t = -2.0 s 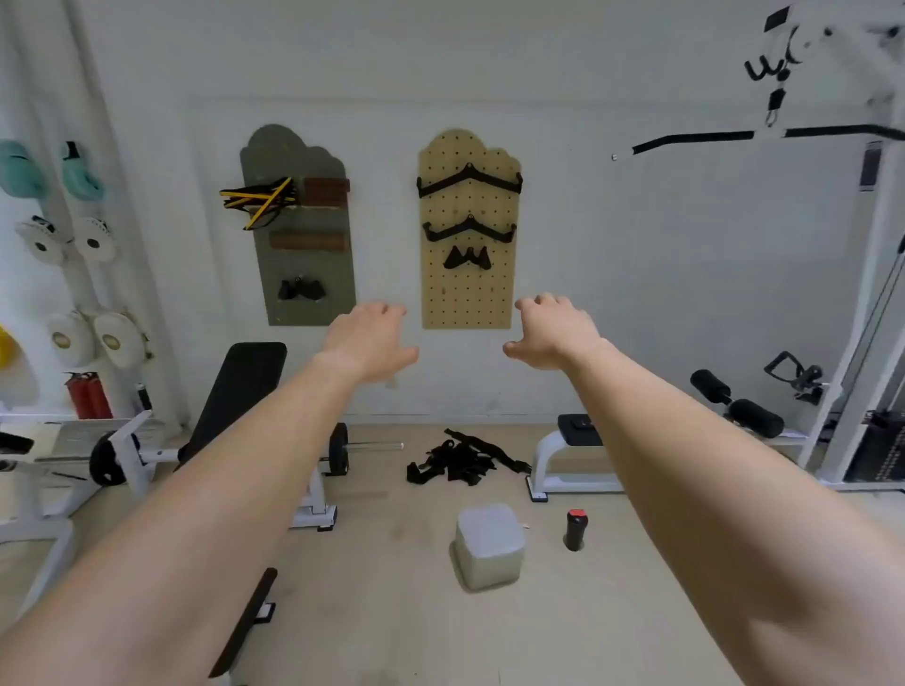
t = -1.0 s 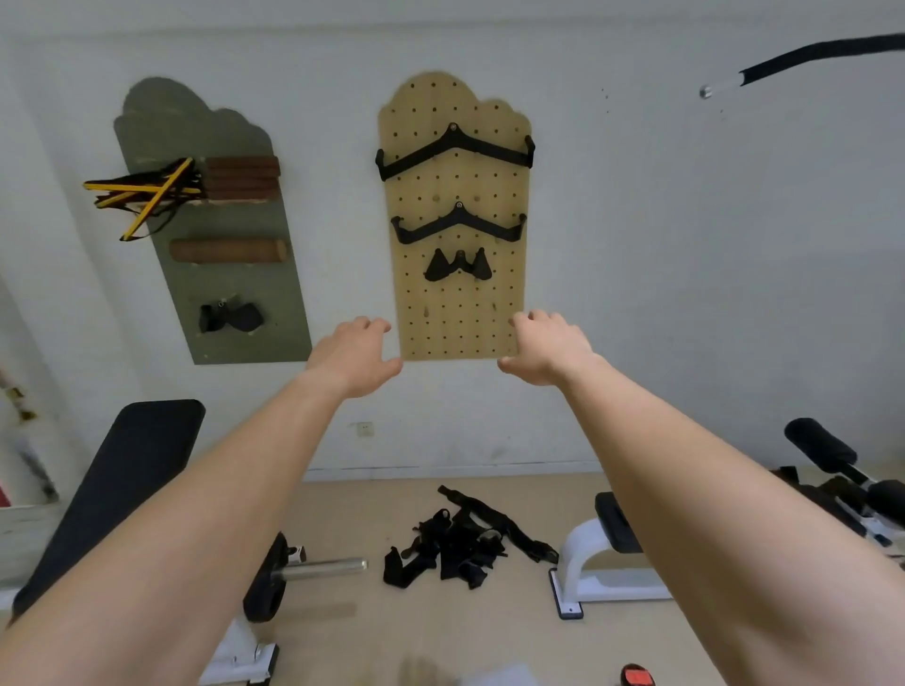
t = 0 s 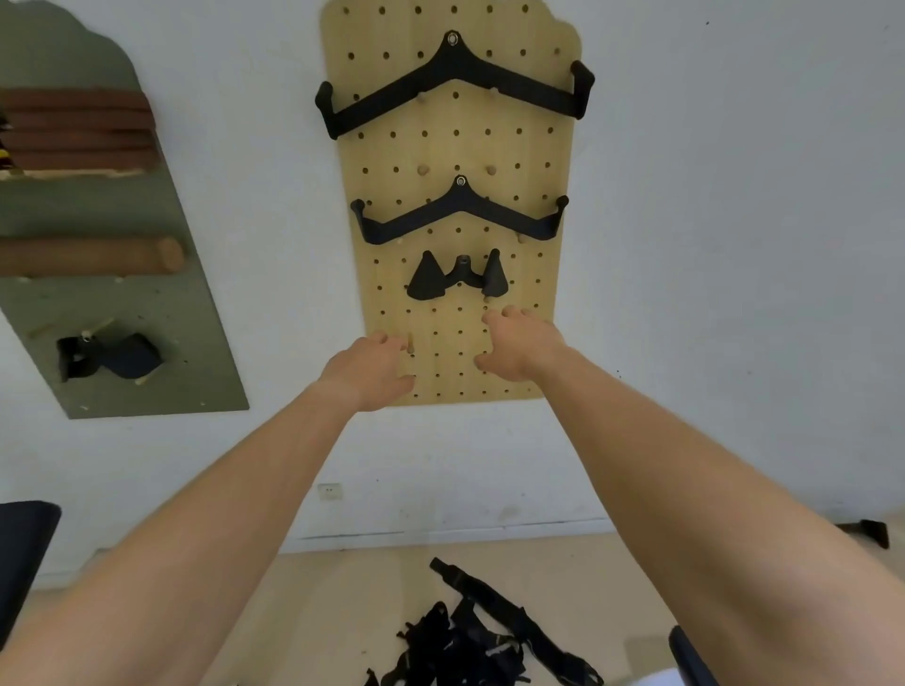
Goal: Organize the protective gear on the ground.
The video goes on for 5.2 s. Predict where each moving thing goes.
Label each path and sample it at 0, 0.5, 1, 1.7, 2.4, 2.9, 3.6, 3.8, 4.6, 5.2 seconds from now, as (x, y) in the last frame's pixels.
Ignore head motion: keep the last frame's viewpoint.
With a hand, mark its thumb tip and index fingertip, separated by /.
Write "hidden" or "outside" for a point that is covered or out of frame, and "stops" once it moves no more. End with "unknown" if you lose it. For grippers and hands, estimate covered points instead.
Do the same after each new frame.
black wrist wrap with yellow XUEYING logo: hidden hidden hidden (480, 631) (480, 631) (492, 639) (491, 663) (489, 674) (480, 683) (466, 655)
left hand: (414, 374)/(405, 341) (442, 401)/(427, 381) (448, 556)/(439, 540) (459, 660)/(451, 642) outside/(468, 680) (484, 676)/(482, 671) (484, 656)/(490, 667) (486, 676)/(488, 676) (474, 662)/(479, 669) (450, 624)/(458, 621)
right hand: (478, 357)/(490, 321) (492, 383)/(497, 361) (468, 540)/(472, 522) (496, 657)/(500, 640) outside/(494, 685) (511, 651)/(513, 633) (498, 677)/(499, 678) outside (486, 659)/(484, 670) (480, 640)/(468, 649)

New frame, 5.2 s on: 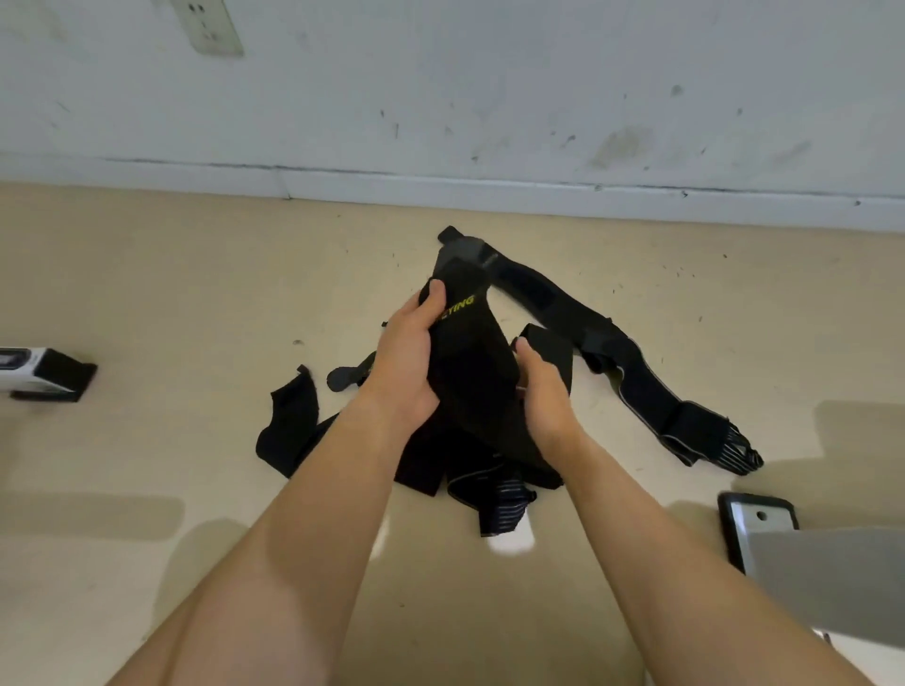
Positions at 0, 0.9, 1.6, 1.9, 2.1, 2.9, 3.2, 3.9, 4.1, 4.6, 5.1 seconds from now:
black wrist wrap with yellow XUEYING logo: (474, 368) (386, 461) (365, 470) (377, 471) (383, 470) (383, 472) (380, 469) (387, 453) (381, 444) (335, 296) (429, 340)
black wrist wrap with yellow XUEYING logo: (353, 375) hidden (386, 363) (389, 367) (402, 368) (398, 373) (407, 376) (456, 362) (478, 338) (569, 207) (567, 299)
left hand: (435, 285)/(461, 288) (341, 388)/(355, 391) (322, 401)/(328, 401) (340, 390)/(352, 392) (351, 385)/(366, 388) (349, 401)/(364, 400) (339, 394)/(362, 388) (352, 379)/(364, 374) (356, 358)/(367, 357) (318, 186)/(342, 199) (433, 211)/(461, 203)
right hand: (516, 342)/(480, 356) (466, 585)/(484, 562) (401, 361)/(400, 329) (405, 368)/(399, 358) (411, 406)/(406, 402) (384, 372)/(398, 367) (403, 372)/(387, 365) (449, 358)/(436, 335) (470, 331)/(468, 301) (610, 83)/(567, 53) (620, 181)/(587, 141)

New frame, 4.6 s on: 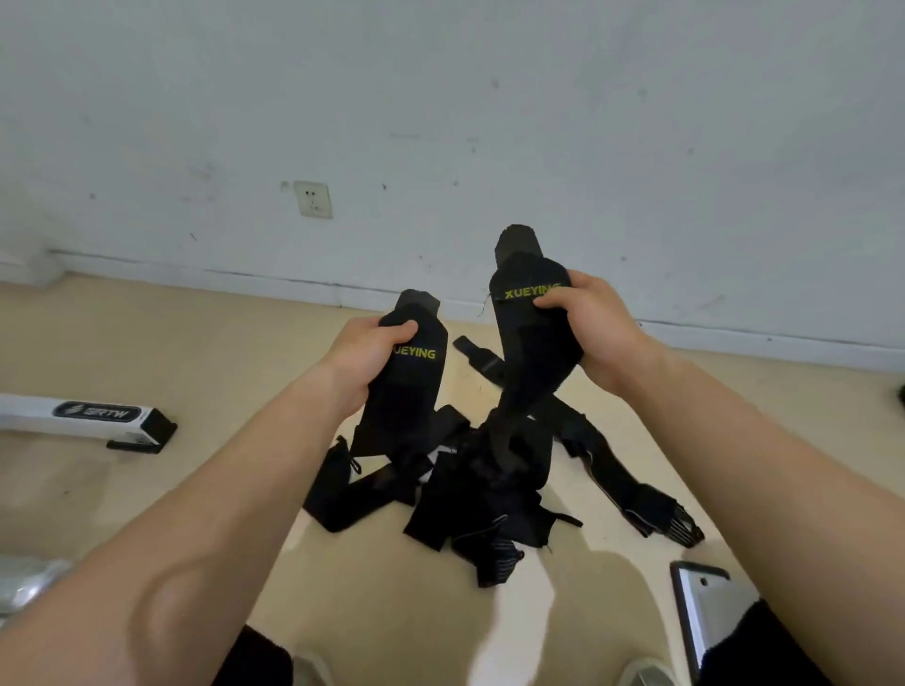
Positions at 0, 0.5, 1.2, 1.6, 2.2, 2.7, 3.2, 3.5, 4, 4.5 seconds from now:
black wrist wrap with yellow XUEYING logo: (404, 382) (460, 408) (461, 426) (455, 414) (408, 411) (421, 432) (436, 415) (448, 416) (486, 451) (485, 418)
black wrist wrap with yellow XUEYING logo: (532, 347) (532, 389) (499, 401) (462, 401) (411, 398) (431, 424) (439, 407) (451, 411) (496, 447) (492, 414)
left hand: (414, 330)/(422, 335) (468, 347)/(480, 343) (461, 324)/(506, 344) (433, 327)/(446, 321) (367, 315)/(381, 308) (418, 364)/(420, 355) (417, 329)/(432, 324) (426, 311)/(445, 305) (484, 347)/(491, 336) (512, 438)/(508, 422)
right hand: (542, 306)/(525, 294) (541, 346)/(530, 331) (506, 349)/(499, 349) (507, 362)/(493, 402) (467, 487)/(459, 489) (469, 422)/(448, 399) (453, 480)/(437, 421) (437, 360)/(438, 342) (496, 352)/(490, 337) (508, 325)/(496, 321)

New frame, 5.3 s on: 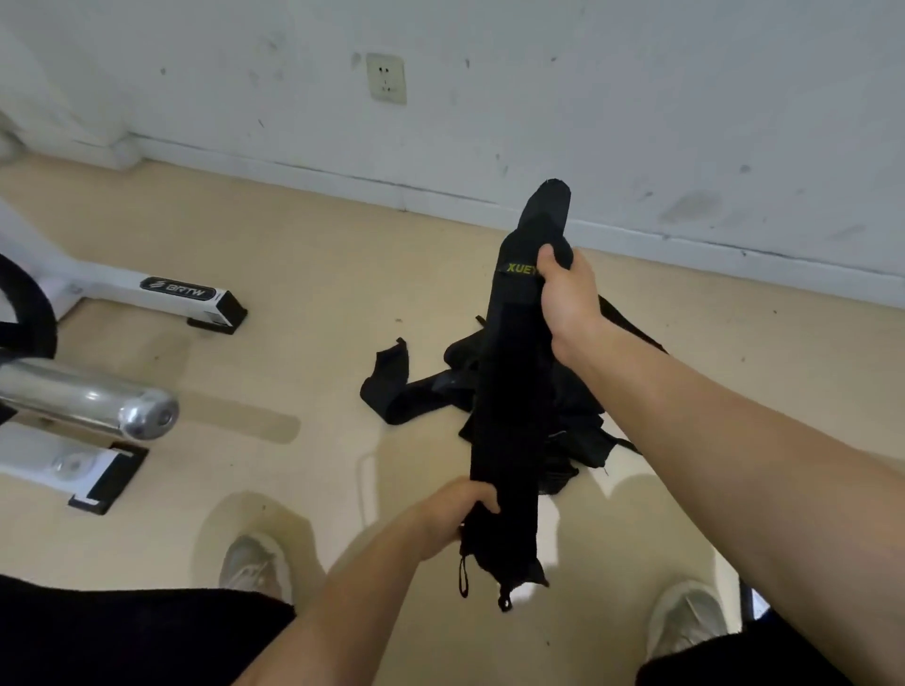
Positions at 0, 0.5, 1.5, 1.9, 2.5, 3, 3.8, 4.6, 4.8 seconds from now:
black wrist wrap with yellow XUEYING logo: (509, 396) (434, 440) (317, 453) (315, 452) hidden hidden hidden hidden hidden
black wrist wrap with yellow XUEYING logo: (513, 389) (414, 426) (304, 439) (299, 433) (299, 383) (306, 456) stops
black wrist wrap with yellow XUEYING logo: (403, 393) (403, 393) (403, 393) (403, 393) (403, 393) (376, 346) (342, 378) (399, 448) (426, 464)
black wrist wrap with white INCYO logo: hidden hidden hidden hidden hidden hidden (423, 375) (505, 423) (535, 453)
left hand: (500, 512)/(505, 511) (439, 526)/(444, 506) (322, 510)/(308, 506) (321, 477)/(310, 436) (335, 417)/(328, 393) (406, 423)/(369, 397) (384, 362)/(414, 396) (472, 371)/(487, 367) (470, 403)/(480, 387)
right hand: (543, 248)/(539, 250) (430, 357)/(437, 338) (356, 544)/(353, 525) (342, 533)/(333, 494) (368, 465)/(362, 444) (424, 441)/(428, 415) (438, 335)/(442, 331) (491, 376)/(506, 375) (516, 369)/(527, 379)

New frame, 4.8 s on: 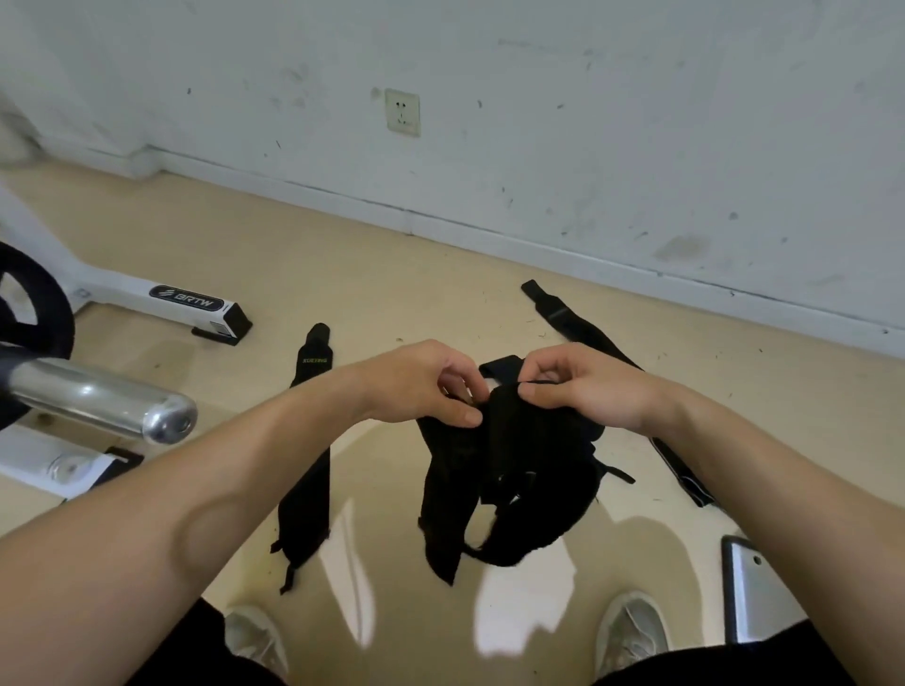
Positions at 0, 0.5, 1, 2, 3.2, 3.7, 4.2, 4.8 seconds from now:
black wrist wrap with yellow XUEYING logo: (448, 474) (446, 415) (412, 431) (490, 408) (458, 389) (486, 386) (444, 370) (393, 440)
black wrist wrap with white INCYO logo: (534, 474) (580, 407) (584, 399) (519, 416) (506, 395) (526, 383) (532, 386) (491, 483)
left hand: (474, 423)/(484, 409) (435, 391)/(432, 387) (407, 380)/(417, 388) (534, 348)/(522, 373) (443, 259)/(445, 303) (465, 280)/(472, 303) (434, 324)/(436, 305) (407, 395)/(411, 385)
right hand: (519, 393)/(529, 403) (582, 374)/(598, 389) (602, 354)/(606, 356) (527, 357)/(515, 332) (496, 350)/(470, 346) (498, 355)/(498, 335) (548, 326)/(534, 329) (479, 421)/(482, 427)

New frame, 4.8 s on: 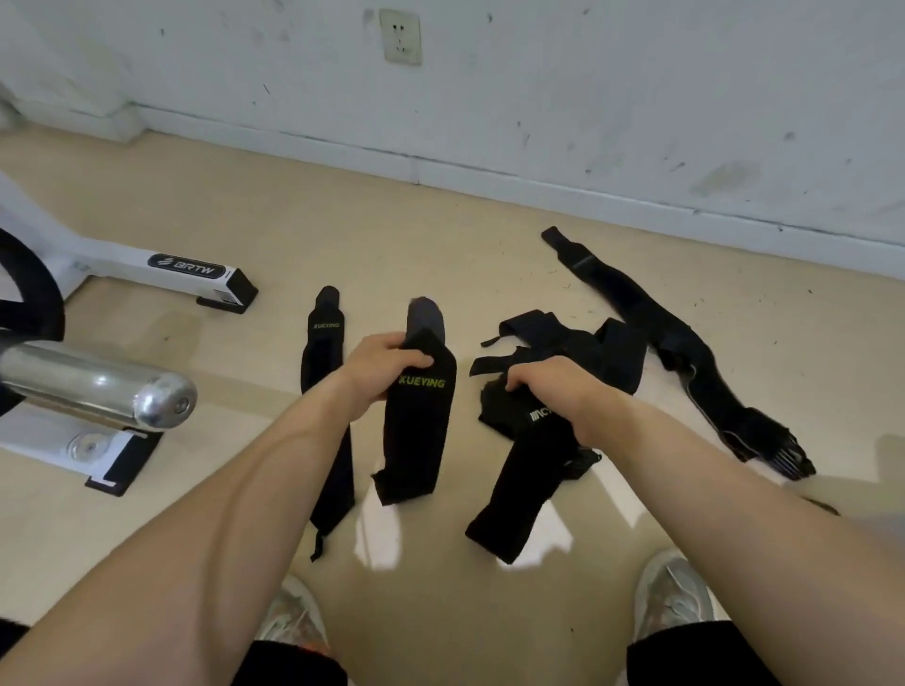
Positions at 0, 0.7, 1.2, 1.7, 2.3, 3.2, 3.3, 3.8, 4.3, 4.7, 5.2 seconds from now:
black wrist wrap with yellow XUEYING logo: (416, 410) (490, 328) stops
black wrist wrap with white INCYO logo: (526, 453) (500, 456) (486, 449) (488, 436) (491, 438) (481, 449) (481, 450) (482, 451) (473, 457) (485, 456) (477, 466)
black wrist wrap with white XTEP logo: hidden (558, 356) (561, 361) (565, 341) (557, 348) (538, 315) stops
black wrap with grey trim and striped end: (567, 450) (567, 450) (567, 450) (567, 450) (567, 450) (567, 450) (562, 445) (541, 464) (550, 423) (567, 413) (558, 442)
left hand: (427, 360)/(431, 348) (501, 416)/(508, 418) (486, 399)/(489, 388) (481, 377)/(485, 371) (478, 381)/(481, 381) (470, 389)/(474, 396) (471, 392)/(474, 399) (471, 392)/(479, 396) (456, 404)/(466, 407) (474, 397)/(482, 400) (468, 413)/(474, 419)
right hand: (510, 385)/(513, 392) (515, 407)/(505, 401) (583, 368)/(586, 355) (622, 366)/(604, 355) (582, 372)/(598, 359) (561, 395)/(557, 368) (551, 432)/(555, 384) (531, 450)/(524, 403) (572, 393)/(574, 412) (594, 374)/(578, 379) (586, 455)/(614, 421)

